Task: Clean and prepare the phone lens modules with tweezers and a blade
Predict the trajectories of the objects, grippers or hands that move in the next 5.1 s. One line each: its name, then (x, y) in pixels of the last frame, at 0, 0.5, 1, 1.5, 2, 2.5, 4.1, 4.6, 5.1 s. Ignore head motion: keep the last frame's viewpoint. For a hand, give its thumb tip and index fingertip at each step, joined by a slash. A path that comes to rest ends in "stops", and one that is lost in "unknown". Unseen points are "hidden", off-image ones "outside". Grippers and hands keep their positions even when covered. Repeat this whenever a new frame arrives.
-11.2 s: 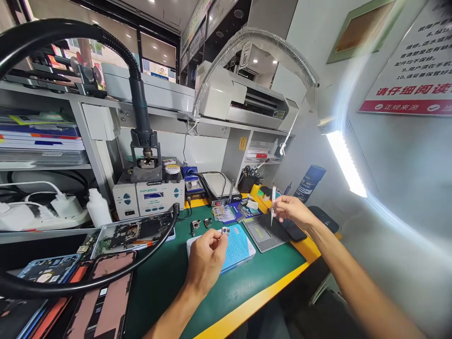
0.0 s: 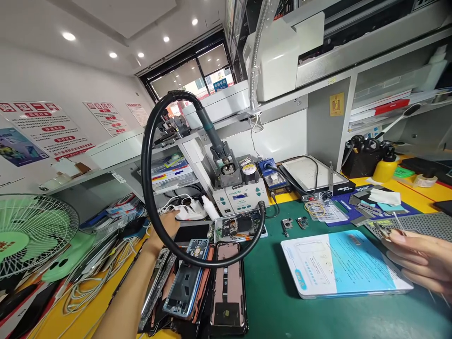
dual-lens phone camera module: hidden hidden (344, 228) (321, 219) (317, 227) (311, 221) (325, 232) (323, 232) (320, 232)
silver perforated tweezers: hidden hidden (376, 232) (338, 211) (370, 224) (350, 202) (392, 244) (382, 250) (385, 247)

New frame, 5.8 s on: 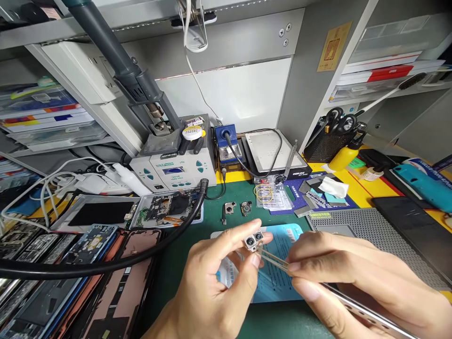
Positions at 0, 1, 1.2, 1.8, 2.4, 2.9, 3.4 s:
silver perforated tweezers: (335, 295) (345, 280) (341, 260) (332, 240) (344, 230) (346, 243) (341, 270)
left hand: (253, 257)/(263, 223) (254, 263)/(266, 232) (259, 265)/(266, 237) (262, 266)/(272, 238) (261, 265)/(269, 241) (257, 261)/(264, 236) (253, 253)/(260, 228)
right hand: (292, 279)/(295, 287) (298, 254)/(299, 281) (312, 228)/(297, 270) (306, 216)/(293, 247) (308, 238)/(306, 231) (300, 249)/(309, 253) (295, 257)/(299, 272)

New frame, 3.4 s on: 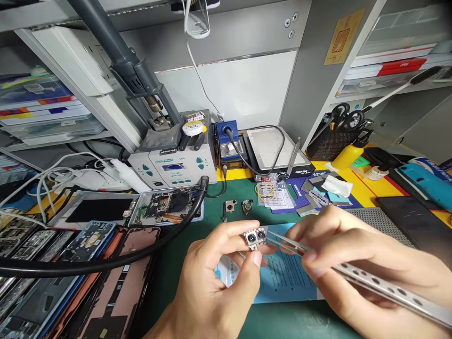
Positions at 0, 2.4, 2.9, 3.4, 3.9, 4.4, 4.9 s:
silver perforated tweezers: (353, 274) (310, 282) (314, 286) (318, 291) (322, 295) (323, 296) (317, 292)
left hand: (256, 253)/(263, 227) (261, 250)/(256, 238) (262, 248)/(254, 232) (258, 255)/(256, 234) (250, 257)/(255, 236) stops
right hand: (301, 259)/(307, 275) (297, 285)/(298, 296) unknown

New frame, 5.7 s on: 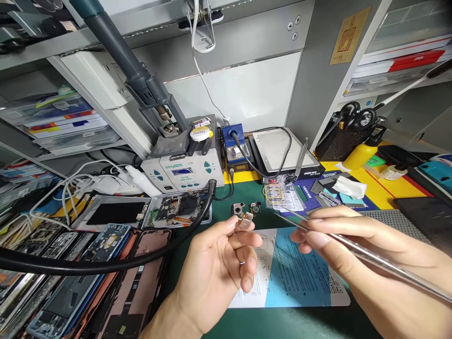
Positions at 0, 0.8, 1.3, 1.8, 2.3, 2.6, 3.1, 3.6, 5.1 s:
dual-lens phone camera module: (244, 223) (253, 225) (258, 232) (248, 220) (254, 222) (255, 232) (258, 238) (261, 241) (260, 236)
silver perforated tweezers: (357, 250) (361, 255) (369, 260) (365, 258) (365, 256) (367, 275) (364, 278) (360, 281) (362, 276)
left hand: (237, 218)/(252, 226) (247, 228)/(257, 231) (262, 241)/(258, 229) (243, 222)/(258, 226) (252, 227)/(257, 226) (262, 243)/(248, 228) (258, 253)/(249, 230) (251, 252)/(254, 231) (259, 251)/(256, 234)
right hand: (308, 236)/(306, 233) (307, 235)/(303, 240) (309, 236)/(306, 243) (308, 239)/(304, 246) (309, 239)/(306, 246) (307, 257)/(310, 262) (307, 270)/(310, 271) (302, 269)/(304, 268) (297, 257)/(302, 263)

